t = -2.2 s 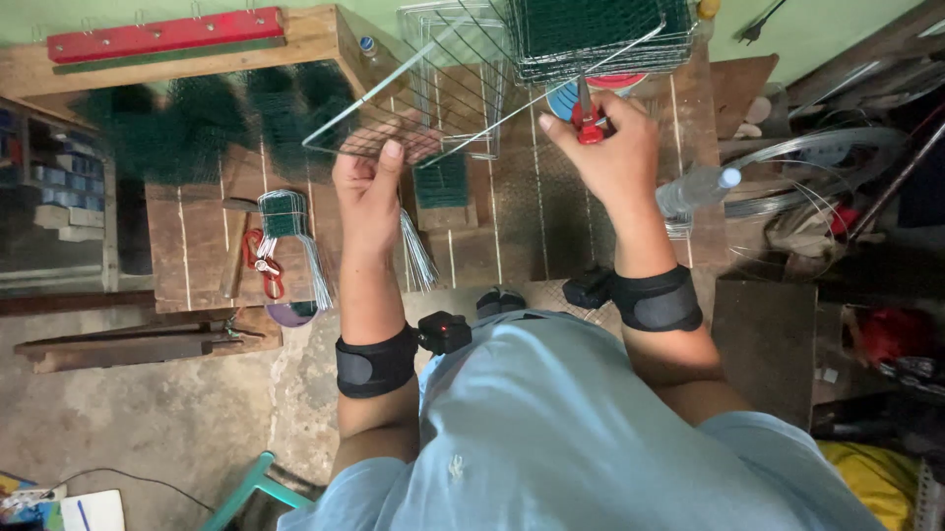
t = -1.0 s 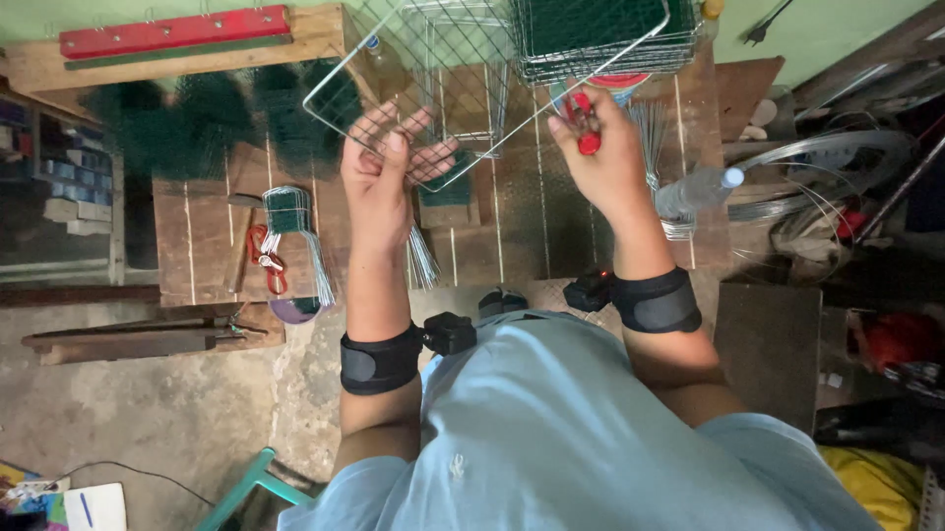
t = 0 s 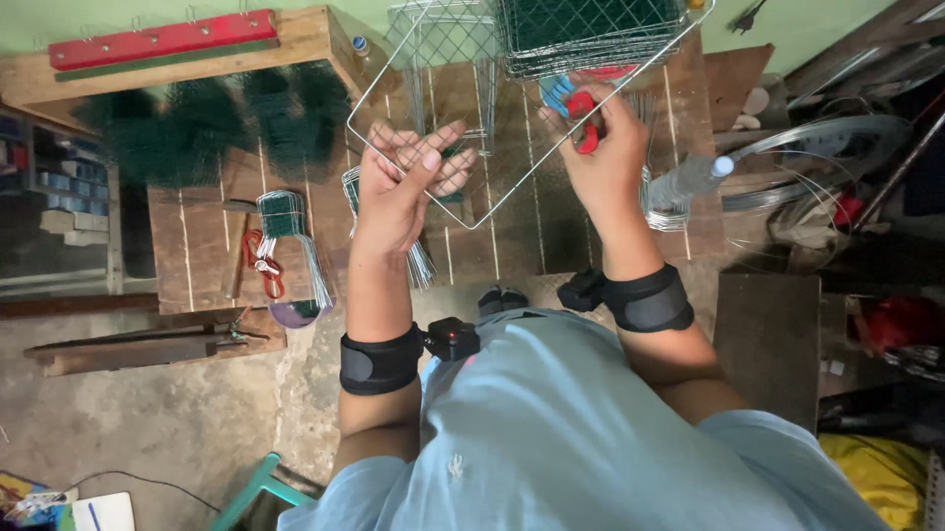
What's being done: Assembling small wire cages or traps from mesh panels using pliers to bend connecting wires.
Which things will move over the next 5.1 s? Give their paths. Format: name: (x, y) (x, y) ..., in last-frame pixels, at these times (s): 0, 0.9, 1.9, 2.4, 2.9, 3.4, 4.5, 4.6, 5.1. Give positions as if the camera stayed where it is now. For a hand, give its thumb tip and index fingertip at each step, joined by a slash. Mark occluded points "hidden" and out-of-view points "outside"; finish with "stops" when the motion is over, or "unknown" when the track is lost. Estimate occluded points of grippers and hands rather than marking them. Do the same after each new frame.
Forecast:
wire-framed mesh panel: (517, 77) (520, 76) (520, 120) (517, 131) (533, 137) (537, 132) (507, 114) stops
red-handled pliers: (583, 122) (596, 122) (608, 135) (616, 137) (602, 144) (605, 137) (674, 126) (666, 128) (641, 129)
left hand: (431, 157)/(406, 140) (442, 162)/(335, 78) (465, 165)/(465, 129) (454, 172)/(454, 135) (463, 182)/(464, 146) (464, 182)/(468, 144) (453, 164)/(446, 128) (453, 164)/(447, 127) (468, 170)/(463, 134)
right hand: (547, 115)/(575, 93) (578, 111)/(590, 88) (578, 110)/(621, 72) (602, 118)/(602, 84) (584, 151)/(577, 112) (578, 137)/(582, 108) (613, 126)/(642, 117) (593, 132)/(633, 119) (587, 121)/(616, 116)

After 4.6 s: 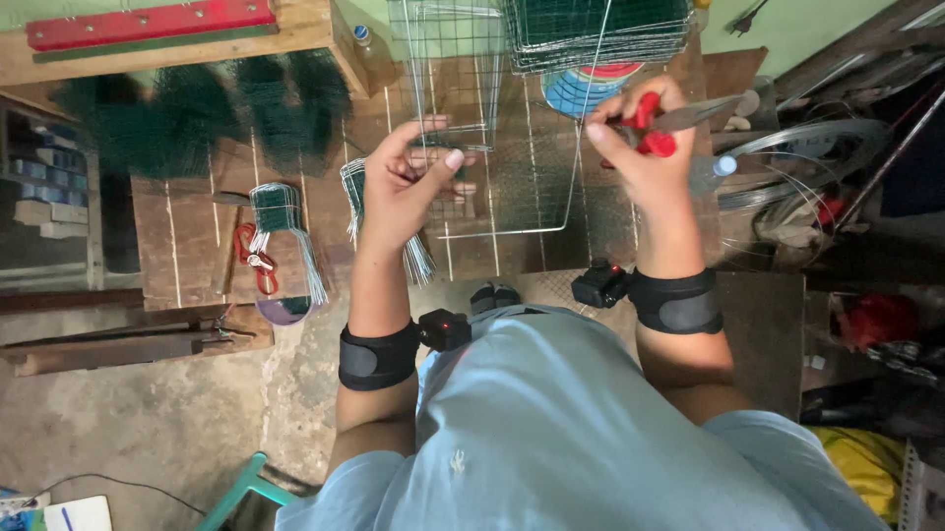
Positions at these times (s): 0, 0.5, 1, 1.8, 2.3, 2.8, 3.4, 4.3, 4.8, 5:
wire-framed mesh panel: (508, 106) (509, 101) (502, 102) (537, 121) (540, 122) (545, 127) (545, 132) (522, 107) (510, 96) (510, 99)
red-handled pliers: (664, 122) (640, 124) (663, 114) (623, 130) (614, 128) (600, 141) (598, 145) (599, 138) (607, 131) (606, 131)
left hand: (452, 158)/(446, 121) (467, 164)/(462, 127) (452, 157)/(444, 118) (469, 175)/(467, 132) (468, 175)/(467, 132) (471, 179)/(470, 135) (475, 180)/(476, 134) (459, 178)/(454, 136) (456, 167)/(450, 132) (456, 167)/(448, 128)
right hand: (593, 126)/(632, 114) (586, 116)/(615, 111) (625, 95)/(633, 81) (597, 108)/(616, 85) (587, 119)/(600, 92) (582, 156)/(569, 117) (553, 152)/(573, 122) (562, 156)/(588, 127) (570, 142)/(603, 121) (569, 142)/(604, 125)

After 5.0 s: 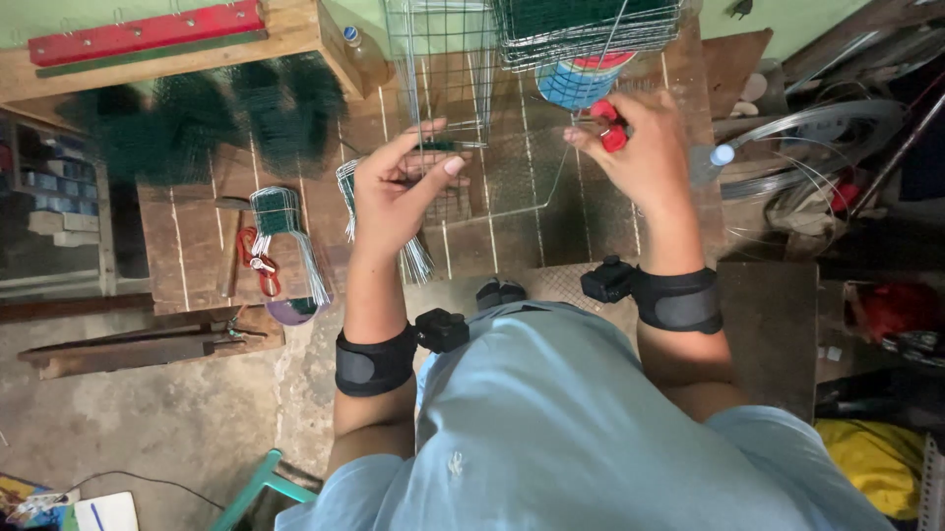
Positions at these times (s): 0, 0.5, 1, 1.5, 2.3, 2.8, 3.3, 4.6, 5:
wire-framed mesh panel: (505, 96) (518, 114) (530, 125) (518, 120) (486, 91) (474, 82) (479, 82) (475, 67) (485, 89)
red-handled pliers: (604, 125) (608, 118) (592, 138) (592, 151) (612, 117) (620, 144) (608, 149) (645, 111) (610, 133)
left hand: (452, 166)/(443, 126) (453, 167)/(443, 122) (458, 171)/(453, 123) (449, 167)/(442, 121) (431, 144)/(414, 99) (428, 137)/(404, 92) (431, 135)/(411, 90) (424, 144)/(411, 107) (426, 158)/(420, 129)
right hand: (566, 137)/(602, 119) (577, 120)/(589, 90) (555, 153)/(569, 126) (549, 162)/(572, 151) (591, 106)/(612, 58) (573, 143)/(573, 134) (569, 154)/(568, 143) (595, 115)/(603, 86) (602, 120)/(593, 78)

